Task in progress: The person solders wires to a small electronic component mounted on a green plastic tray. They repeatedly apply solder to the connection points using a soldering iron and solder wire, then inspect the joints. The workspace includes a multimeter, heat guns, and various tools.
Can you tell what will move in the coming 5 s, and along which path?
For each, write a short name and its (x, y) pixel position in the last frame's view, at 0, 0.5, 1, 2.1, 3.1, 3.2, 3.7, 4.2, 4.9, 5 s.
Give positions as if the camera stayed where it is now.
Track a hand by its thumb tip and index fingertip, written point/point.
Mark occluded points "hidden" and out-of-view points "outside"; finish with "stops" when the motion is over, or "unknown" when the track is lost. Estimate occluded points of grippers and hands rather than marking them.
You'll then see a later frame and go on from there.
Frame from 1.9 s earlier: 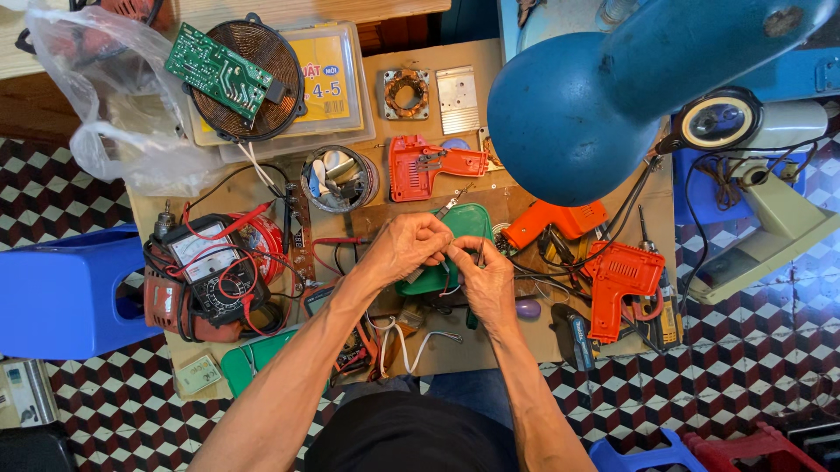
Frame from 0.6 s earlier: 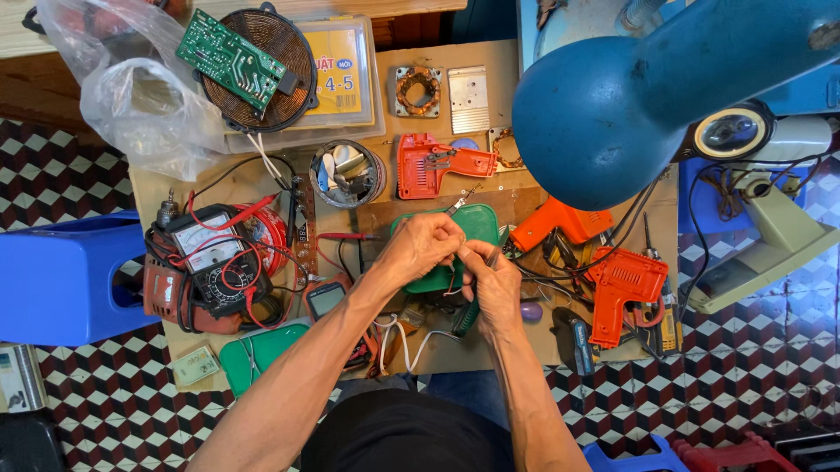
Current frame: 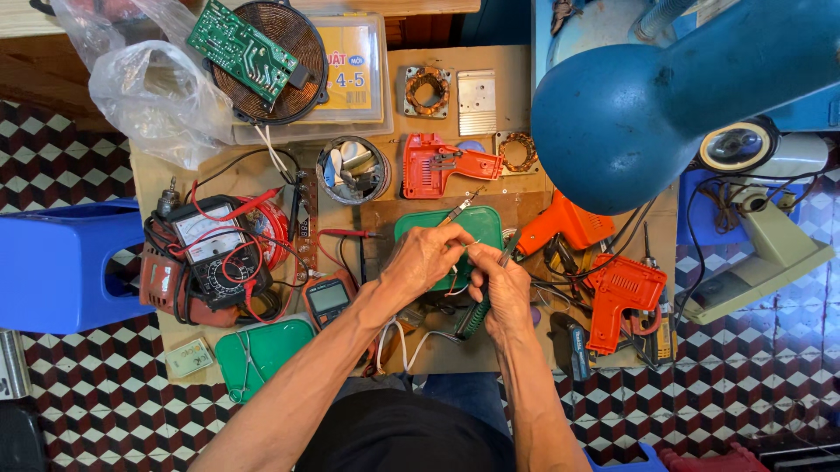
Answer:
green-handled utility knife: (482, 302) (496, 308) (499, 299) (490, 299) (488, 299) (487, 299) (486, 299) (487, 299) (495, 305) (500, 303)
right hand: (474, 250)/(470, 251) (486, 246)/(479, 248) (486, 243)/(481, 250) (486, 245)/(477, 246) (483, 244)/(476, 245) (485, 245)/(477, 247) (483, 243)/(476, 249) (478, 248)/(472, 250) (492, 250)/(491, 241) (512, 246)/(498, 237)

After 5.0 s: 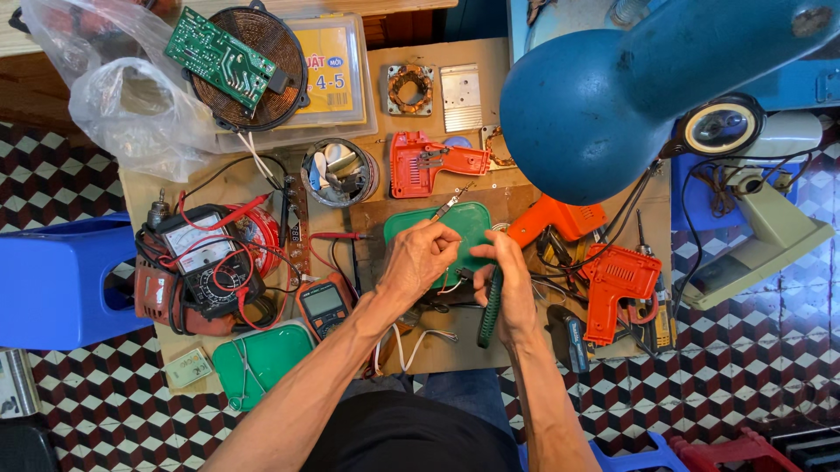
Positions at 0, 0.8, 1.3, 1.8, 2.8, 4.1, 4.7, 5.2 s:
green-handled utility knife: (492, 302) (477, 321) (478, 321) (478, 317) (480, 318) (502, 319) (551, 366) (567, 342)
small transformer with wires and metal prongs: (421, 246) (422, 246) (422, 246) (422, 246) (422, 247) (423, 248) (427, 289) (427, 289)
left hand: (454, 246)/(454, 238) (453, 248)/(454, 241) (455, 248)/(455, 244) (458, 249)/(455, 244) (458, 250)/(457, 245) (458, 252)/(454, 247) (379, 282)/(391, 272) (431, 403)/(424, 374)
right hand: (501, 244)/(487, 235) (458, 271)/(459, 244) (460, 270)/(461, 244) (468, 270)/(461, 245) (469, 271)/(462, 245) (508, 266)/(492, 253) (531, 339)/(531, 352) (559, 367)/(559, 333)

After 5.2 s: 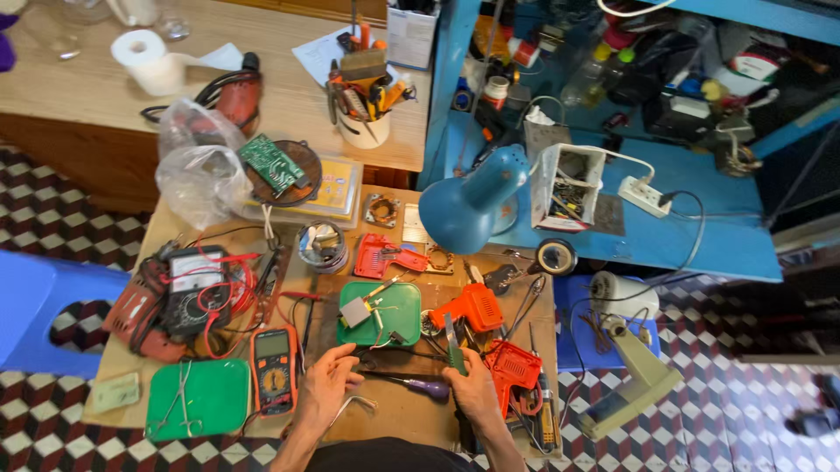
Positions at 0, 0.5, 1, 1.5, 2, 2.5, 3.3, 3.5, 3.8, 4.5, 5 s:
green-handled utility knife: (457, 357) (441, 360) (428, 357) (370, 351) (394, 339) (421, 354) (420, 360) (417, 358) (409, 343) (402, 349) (402, 349)
small transformer with wires and metal prongs: (357, 311) (357, 311) (357, 311) (357, 311) (357, 311) (357, 311) (357, 311) (357, 311) (357, 311) (374, 278) (417, 296)
green plastic tray lid: (198, 399) (198, 399) (198, 399) (198, 399) (198, 399) (272, 354) (253, 355) (234, 369) (212, 386) (257, 358) (336, 271)
metal forceps: (178, 401) (178, 401) (178, 401) (249, 350) (351, 272) (334, 280) stops
left hand: (351, 359)/(352, 343) (325, 403)/(318, 392) (207, 396)/(182, 394) (238, 353)/(230, 355) (347, 281)/(340, 270) (185, 342)/(205, 346) (212, 339)/(195, 343) (196, 355)/(175, 361) (172, 377)/(182, 351) (209, 355)/(201, 360) (303, 262)/(288, 256)
right hand: (447, 371)/(453, 353) (431, 377)/(436, 363) (407, 361)/(410, 360) (343, 358)/(348, 349) (364, 337)/(377, 331) (407, 360)/(419, 350) (419, 366)/(425, 353) (423, 361)/(425, 347) (411, 348)/(416, 327) (383, 276)/(375, 265) (421, 309)/(419, 276)

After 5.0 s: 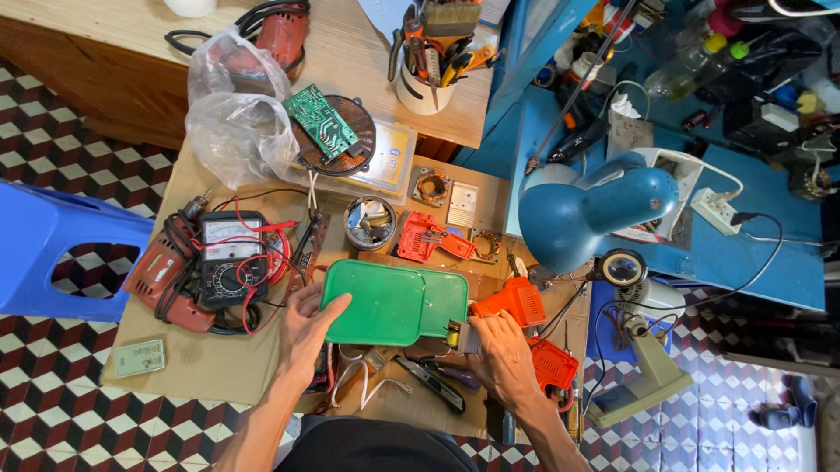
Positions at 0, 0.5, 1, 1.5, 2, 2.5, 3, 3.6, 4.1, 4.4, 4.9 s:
small transformer with wires and metal prongs: (466, 337) (462, 311) (438, 300) (446, 298) (444, 297) (445, 294) (442, 302) stops
green plastic tray lid: (373, 303) (438, 305) stops
short thin piece of wire: hidden hidden hidden hidden hidden (368, 201) (377, 197) (380, 217) (387, 217) (394, 208) (393, 209)
left hand: (344, 302)/(318, 286) (416, 299)/(395, 291) (358, 258)/(353, 254) (381, 222)/(372, 225) (379, 222)/(372, 224) (352, 191)/(351, 199) (375, 197)/(370, 203) (381, 241)/(373, 223) (378, 226)/(377, 220) (383, 229)/(389, 222) (377, 225)/(379, 222)
right hand: (473, 354)/(472, 318) (468, 328)/(471, 297) (451, 317)/(449, 277) (465, 315)/(484, 280) (469, 309)/(486, 276) (464, 299)/(478, 268) (419, 241)/(422, 229) (390, 205)/(382, 208) (405, 199)/(395, 203) (417, 199)/(405, 204) (404, 195)/(391, 203)

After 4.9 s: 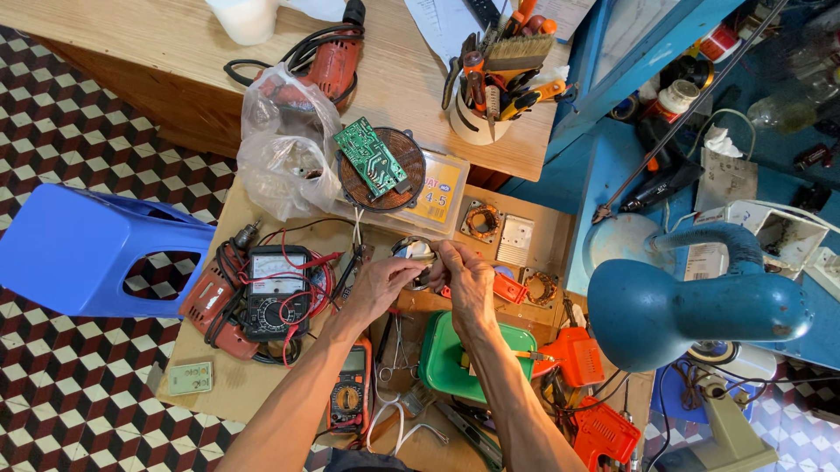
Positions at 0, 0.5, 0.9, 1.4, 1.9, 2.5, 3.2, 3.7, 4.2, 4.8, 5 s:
short thin piece of wire: (434, 256) (452, 241) (537, 335) (556, 388) (556, 407) (554, 423) (592, 391) (589, 387) (570, 404) (541, 429) (541, 421)
left hand: (417, 271)/(419, 265) (410, 264)/(411, 260) (427, 270)/(429, 260) (549, 425)/(543, 416) (541, 434)/(537, 432) (551, 450)/(549, 440) (540, 431)/(536, 424) (523, 411)/(522, 413) (540, 419)/(538, 417) stops
right hand: (447, 245)/(432, 250) (466, 244)/(450, 244) (556, 352)/(536, 340) (588, 417)/(560, 393) (588, 417)/(566, 402) (588, 442)/(566, 423) (613, 399)/(599, 389) (611, 402)/(594, 390) (591, 414)/(576, 403) (549, 444)/(548, 435) (540, 437)/(532, 425)

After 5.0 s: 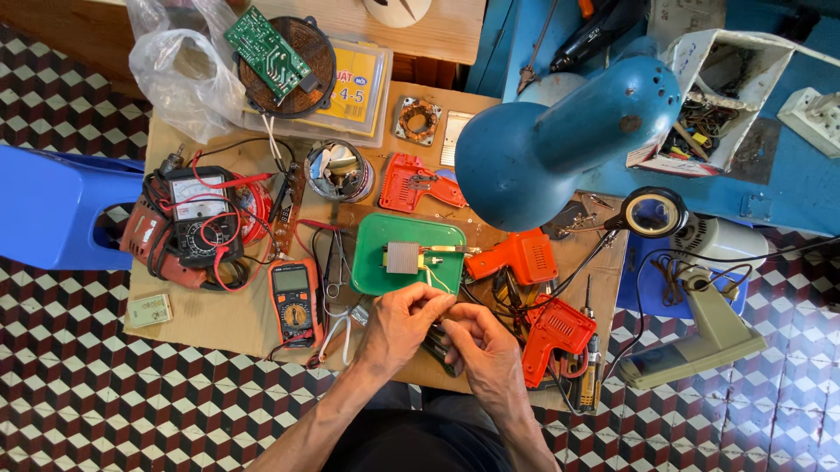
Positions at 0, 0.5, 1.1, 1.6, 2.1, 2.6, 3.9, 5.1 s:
small transformer with wires and metal prongs: (403, 257) (403, 257) (403, 257) (403, 257) (403, 257) (421, 249) stops
short thin piece of wire: (449, 308) (483, 330) hidden hidden (534, 277) (504, 298) (472, 260) (470, 252)
blue desk lamp: (554, 148) (554, 148) (592, 189) (608, 183) (590, 173) stops
left hand: (447, 300)/(446, 303) (484, 325)/(482, 328) (666, 233)/(650, 98) (684, 212)/(655, 96) (453, 210)/(463, 202) (466, 275)/(465, 267) (461, 254)/(474, 238) (463, 253)/(462, 246)
right hand: (448, 324)/(445, 315) (483, 339)/(474, 338) (611, 233)/(618, 222) (630, 198)/(627, 182) (566, 287)/(558, 284) (500, 302)/(510, 291) (475, 271)/(474, 262) (473, 260)/(471, 252)

